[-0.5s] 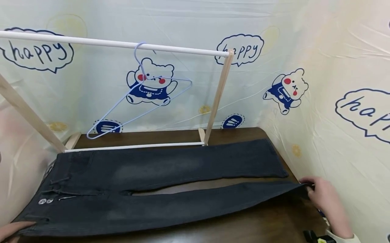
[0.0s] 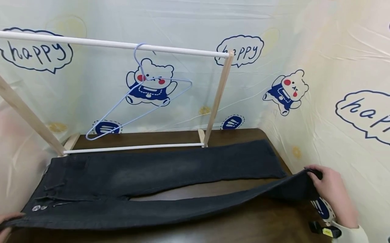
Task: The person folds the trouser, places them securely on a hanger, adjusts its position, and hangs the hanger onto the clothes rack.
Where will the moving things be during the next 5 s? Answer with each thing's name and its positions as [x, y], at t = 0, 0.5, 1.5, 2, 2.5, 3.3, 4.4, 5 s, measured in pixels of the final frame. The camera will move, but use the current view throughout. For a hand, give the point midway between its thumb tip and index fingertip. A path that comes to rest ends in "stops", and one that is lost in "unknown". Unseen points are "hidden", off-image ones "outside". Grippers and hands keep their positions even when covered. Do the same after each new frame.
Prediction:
right hand: [303, 172] [295, 161] [273, 158] [251, 160] [244, 163] [245, 164] [257, 158] [258, 160]

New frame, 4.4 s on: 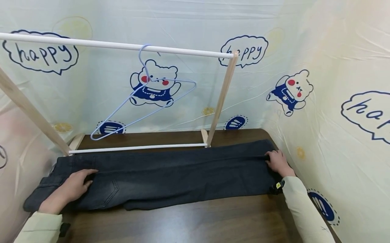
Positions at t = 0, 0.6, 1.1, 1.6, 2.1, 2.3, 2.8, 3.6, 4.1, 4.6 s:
left hand: [87, 177] [70, 179] [61, 157] [69, 168] [70, 170] stops
right hand: [261, 159] [262, 161] [261, 160] [261, 160] [265, 154] [267, 148] [262, 141] [268, 148] [270, 140] [263, 145]

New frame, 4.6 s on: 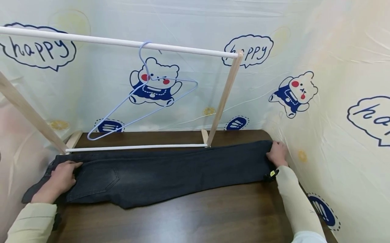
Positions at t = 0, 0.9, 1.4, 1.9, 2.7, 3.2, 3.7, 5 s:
right hand: [264, 147] [259, 144] [256, 142] [217, 148] [193, 150] [192, 150] [187, 157] unknown

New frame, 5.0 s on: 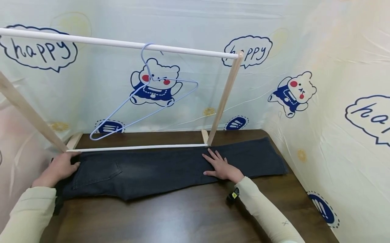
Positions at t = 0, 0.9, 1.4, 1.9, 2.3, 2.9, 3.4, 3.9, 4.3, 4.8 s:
left hand: [70, 159] [79, 158] [80, 163] [91, 169] [121, 174] [139, 187] [132, 181] [128, 185] [126, 192] [133, 201]

